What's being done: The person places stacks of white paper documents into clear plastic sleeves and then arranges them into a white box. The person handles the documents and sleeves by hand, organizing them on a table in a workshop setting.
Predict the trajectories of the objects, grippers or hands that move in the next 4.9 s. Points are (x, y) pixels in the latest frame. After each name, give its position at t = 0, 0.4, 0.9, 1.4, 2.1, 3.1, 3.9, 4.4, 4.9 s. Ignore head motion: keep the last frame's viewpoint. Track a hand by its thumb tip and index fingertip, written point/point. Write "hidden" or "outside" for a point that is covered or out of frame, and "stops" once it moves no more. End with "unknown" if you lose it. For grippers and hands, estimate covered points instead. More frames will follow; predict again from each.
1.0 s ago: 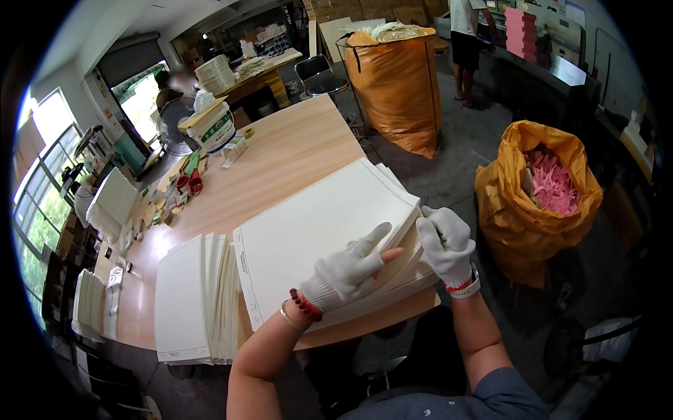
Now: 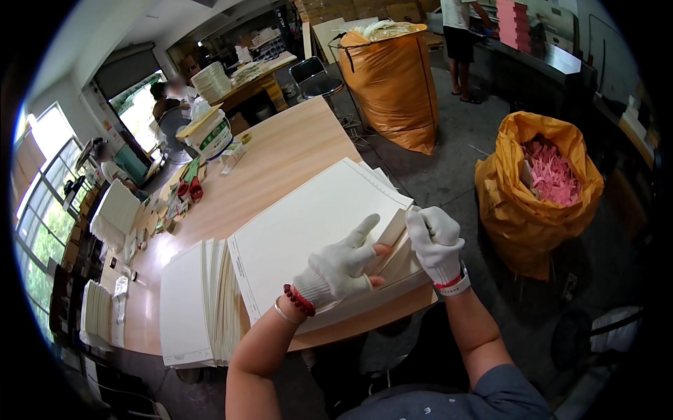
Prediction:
bundle of white printed sheets: (316, 233) (314, 234) (314, 233) (313, 233) (299, 232) (303, 237) (163, 296) (185, 303) (185, 303)
thick stack of white sheets: (370, 301) (370, 301) (370, 301) (370, 301) (370, 301) (370, 301) (370, 301) (370, 301) (322, 253)
left hand: (371, 273)/(385, 250) (364, 274)/(386, 250) (370, 277)/(387, 250) (375, 281)/(388, 253) (356, 263)/(364, 214) (253, 300)/(257, 287) (184, 348)/(180, 339) (203, 358)/(184, 358) (295, 328)/(261, 308)
right hand: (410, 221)/(410, 223) (410, 219)/(416, 229) (411, 221)/(413, 227) (411, 226)/(413, 226) (404, 182)/(391, 212) (393, 191)/(384, 192) (392, 188)/(390, 197) (387, 184)/(386, 189) (349, 176)/(356, 175)

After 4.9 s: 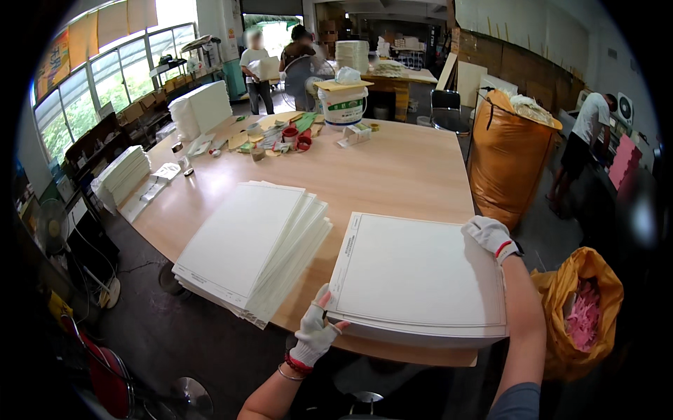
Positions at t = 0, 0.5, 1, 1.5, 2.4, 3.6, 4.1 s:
thick stack of white sheets: (415, 275) (429, 283) (443, 283) (465, 281) stops
left hand: (347, 325)/(330, 290) (336, 322)/(319, 297) (326, 314)/(314, 291) (354, 324)/(347, 301) (448, 326)/(443, 315) (454, 322)/(472, 305) (454, 325)/(476, 308)
right hand: (469, 225)/(471, 226) (501, 238)/(506, 228) (491, 334)/(505, 312) (512, 325)/(508, 311) (510, 295)/(518, 283) stops

